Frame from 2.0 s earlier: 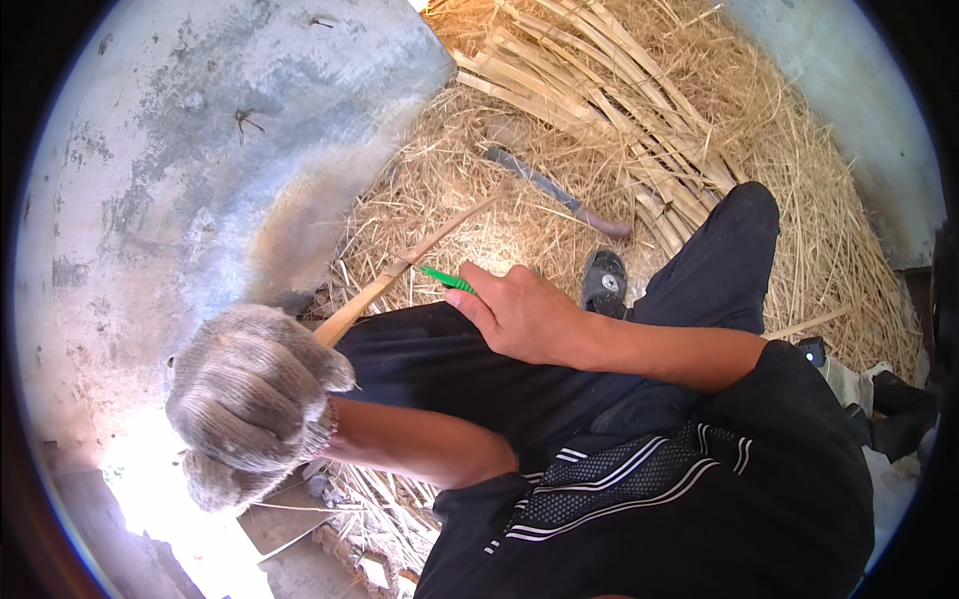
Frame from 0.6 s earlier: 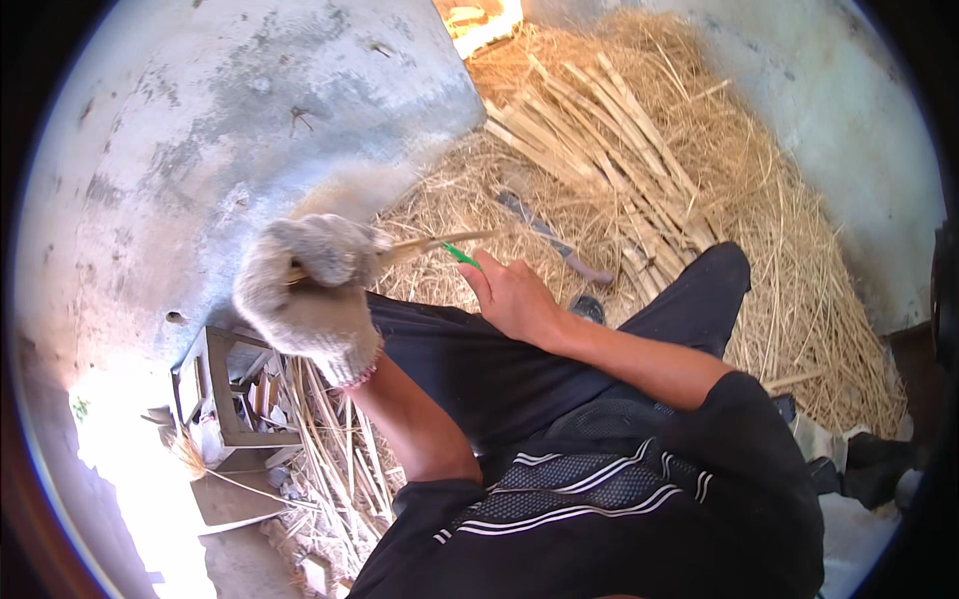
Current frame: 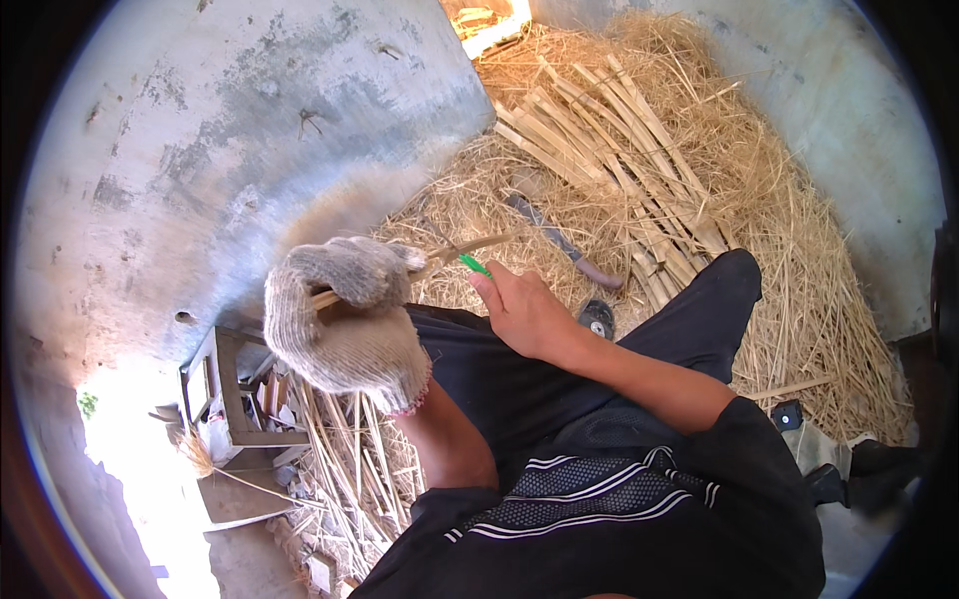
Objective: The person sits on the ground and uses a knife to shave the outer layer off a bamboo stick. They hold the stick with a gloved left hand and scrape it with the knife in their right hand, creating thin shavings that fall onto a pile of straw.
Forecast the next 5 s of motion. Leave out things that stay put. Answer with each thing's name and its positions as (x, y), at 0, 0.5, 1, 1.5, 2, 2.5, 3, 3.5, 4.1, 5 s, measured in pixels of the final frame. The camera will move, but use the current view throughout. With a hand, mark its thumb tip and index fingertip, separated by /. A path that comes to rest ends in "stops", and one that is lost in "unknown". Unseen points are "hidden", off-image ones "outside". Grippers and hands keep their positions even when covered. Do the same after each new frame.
split bamboo stick: (433, 261) (406, 260) (391, 275) (415, 252) (413, 224) (403, 228) (396, 232) (372, 232) (375, 235) (383, 258)
green-handled knife: (472, 264) (465, 250) (467, 266) (508, 265) (480, 242) (514, 246) (506, 237) (530, 250) (443, 265) (437, 263)
left hand: (264, 281)/(331, 280) (257, 302)/(312, 309) (247, 316)/(294, 332) (263, 303)/(316, 327) (244, 240)/(290, 264) (243, 227)/(274, 247) (230, 233)/(255, 269) (215, 247)/(235, 275) (204, 258)/(252, 244) (203, 268)/(255, 255)
right hand: (480, 282)/(492, 284) (475, 263)/(481, 268) (476, 280)/(492, 279) (498, 273)/(513, 279) (489, 252)/(499, 256) (512, 252)/(523, 253) (514, 248)/(519, 245) (525, 245)/(530, 260) (443, 283)/(451, 277) (444, 278)/(456, 267)

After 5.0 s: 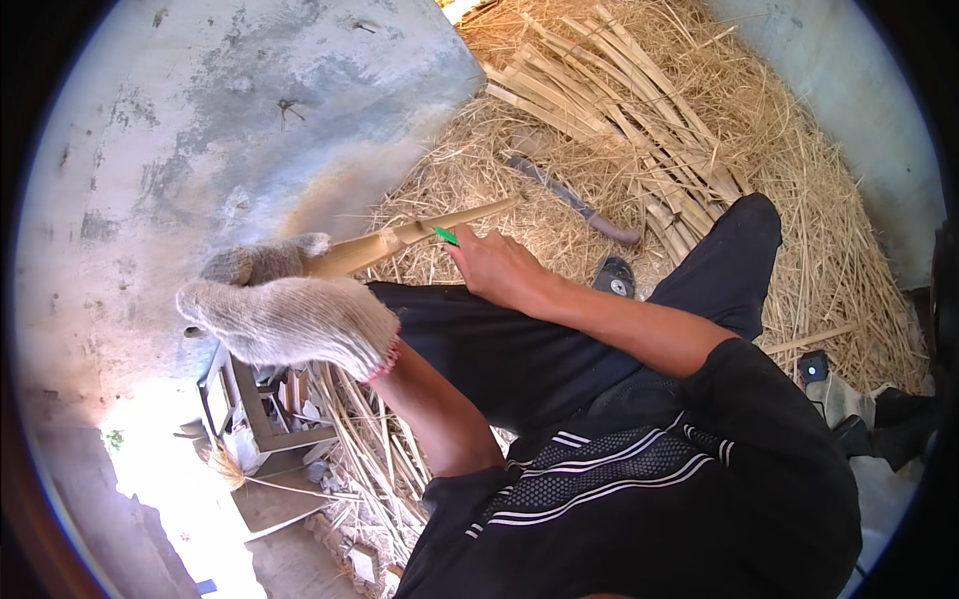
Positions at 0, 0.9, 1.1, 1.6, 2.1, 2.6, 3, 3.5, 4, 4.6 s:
split bamboo stick: (387, 241) (410, 226) (415, 221) (416, 228) (431, 232) (436, 218) (424, 218) (434, 203) (429, 210) (419, 214)
green-handled knife: (447, 237) (501, 233) (499, 243) (448, 244) (537, 227) (483, 227) (468, 227) (514, 216) (489, 225) (497, 217)
left hand: (184, 290)/(241, 262) (204, 278)/(275, 275) (212, 273)/(281, 285) (222, 277)/(279, 308) (231, 271)/(286, 313) (234, 251)/(288, 292) (230, 244)/(279, 284) (227, 228)/(271, 280) (231, 255)/(274, 303) (215, 257)/(260, 298)
right hand: (456, 251)/(467, 238) (515, 270)/(520, 263) (514, 263)/(525, 264) (456, 262)/(471, 265) (519, 251)/(528, 244) (480, 239)/(496, 243) (473, 238)/(487, 244) (506, 228)/(519, 231) (488, 232)/(503, 238) (495, 229)/(510, 230)

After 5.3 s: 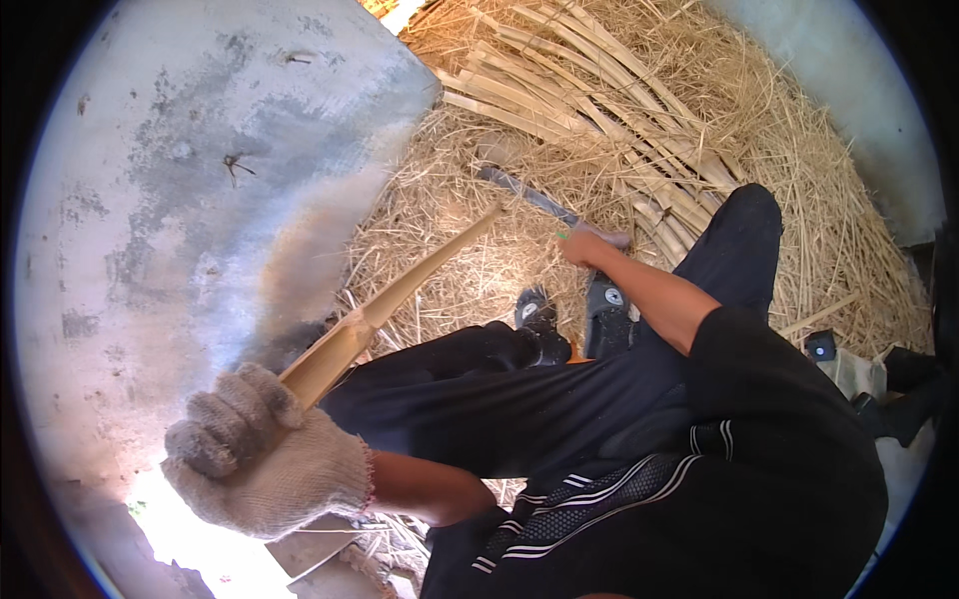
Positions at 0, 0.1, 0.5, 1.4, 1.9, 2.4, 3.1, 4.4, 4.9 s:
split bamboo stick: (363, 322) (362, 324) (364, 322) (347, 346) (331, 328) (328, 308) (341, 325) (316, 268) (342, 312)
green-handled knife: (563, 235) (516, 221) (462, 260) (463, 241) (492, 230) (512, 220) (454, 246) (480, 219) (445, 283)
left hand: (181, 449)/(234, 466) (180, 446)/(236, 462) (174, 445)/(223, 455) (170, 442)/(219, 464) (156, 418)/(201, 443) (156, 436)/(209, 453) (130, 412)/(190, 416) (105, 340)/(161, 352) (128, 391)/(192, 382)
right hand: (557, 250)/(558, 244) (527, 234)/(527, 228) (465, 268)/(477, 265) (468, 252)/(479, 243) (498, 236)/(508, 231) (513, 227)/(522, 236) (459, 259)/(466, 247) (480, 228)/(490, 234) (447, 302)/(460, 290)

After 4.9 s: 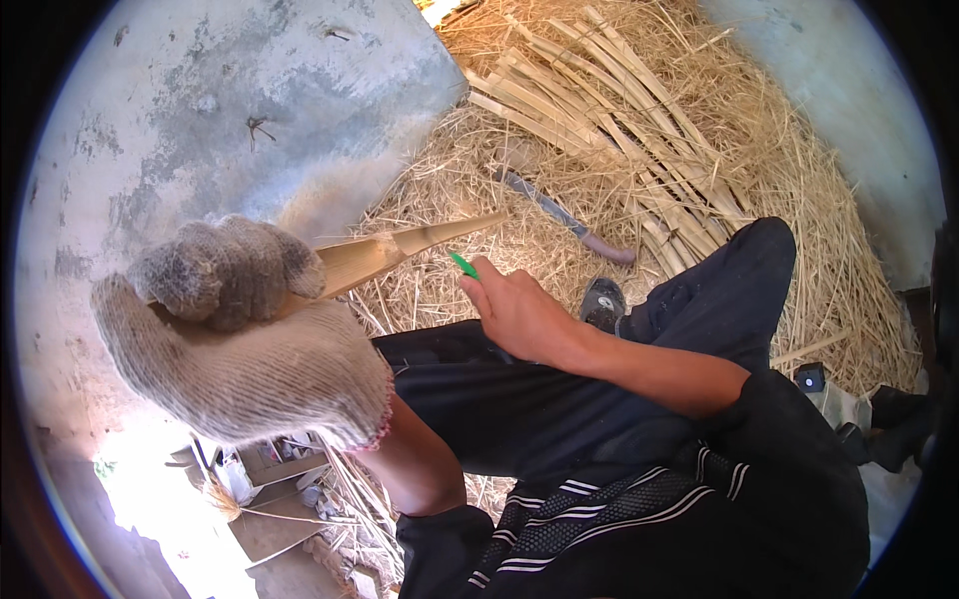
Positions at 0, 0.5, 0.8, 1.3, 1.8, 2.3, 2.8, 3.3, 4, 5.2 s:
split bamboo stick: (387, 250) (375, 270) (372, 262) (361, 272) (365, 269) (371, 268) (377, 268) (377, 261) (381, 260) (348, 280)
green-handled knife: (463, 265) (466, 269) (493, 269) (446, 267) (465, 253) (466, 252) (479, 251) (516, 245) (481, 246) (448, 266)
left hand: (119, 297)/(199, 297) (127, 333)/(204, 344) (115, 328)/(192, 338) (118, 337)/(193, 344) (129, 312)/(197, 317) (125, 320)/(195, 329) (124, 318)/(195, 311) (120, 314)/(202, 335) (120, 317)/(201, 331) (147, 404)/(216, 406)
right hand: (464, 284)/(476, 275) (468, 295)/(482, 288) (496, 287)/(509, 283) (452, 287)/(465, 280) (465, 268)/(482, 266) (472, 268)/(486, 267) (481, 264)/(494, 264) (522, 250)/(532, 262) (480, 254)/(494, 258) (450, 283)/(459, 269)

